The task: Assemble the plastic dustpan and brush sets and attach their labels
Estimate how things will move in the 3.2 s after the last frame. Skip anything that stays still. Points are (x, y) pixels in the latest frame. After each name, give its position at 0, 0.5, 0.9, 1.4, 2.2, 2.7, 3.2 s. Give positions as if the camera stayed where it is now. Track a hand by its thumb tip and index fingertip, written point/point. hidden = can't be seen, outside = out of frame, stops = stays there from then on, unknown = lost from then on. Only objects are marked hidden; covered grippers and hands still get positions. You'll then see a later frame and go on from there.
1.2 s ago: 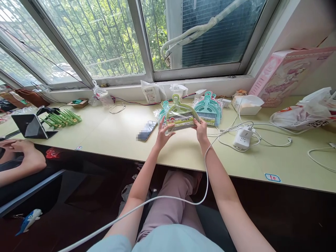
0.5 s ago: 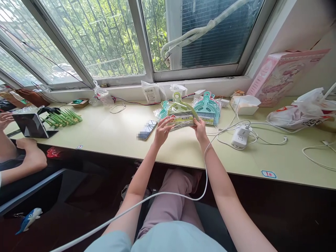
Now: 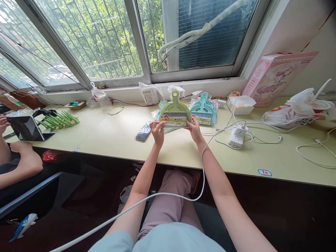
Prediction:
green dustpan and brush set: (175, 112) (177, 111) (196, 111) (203, 114) (203, 118) stops
left hand: (164, 123)/(166, 122) (165, 120)/(162, 115) (184, 119)/(182, 116) (193, 121)/(191, 118) (152, 128)/(145, 123) (150, 131)/(143, 125) (148, 136)/(140, 130)
right hand: (187, 121)/(187, 118) (186, 122)/(188, 116) (205, 118)/(207, 114) (214, 121)/(217, 120) (191, 125)/(190, 126) (191, 125)/(190, 127) (183, 126)/(183, 127)

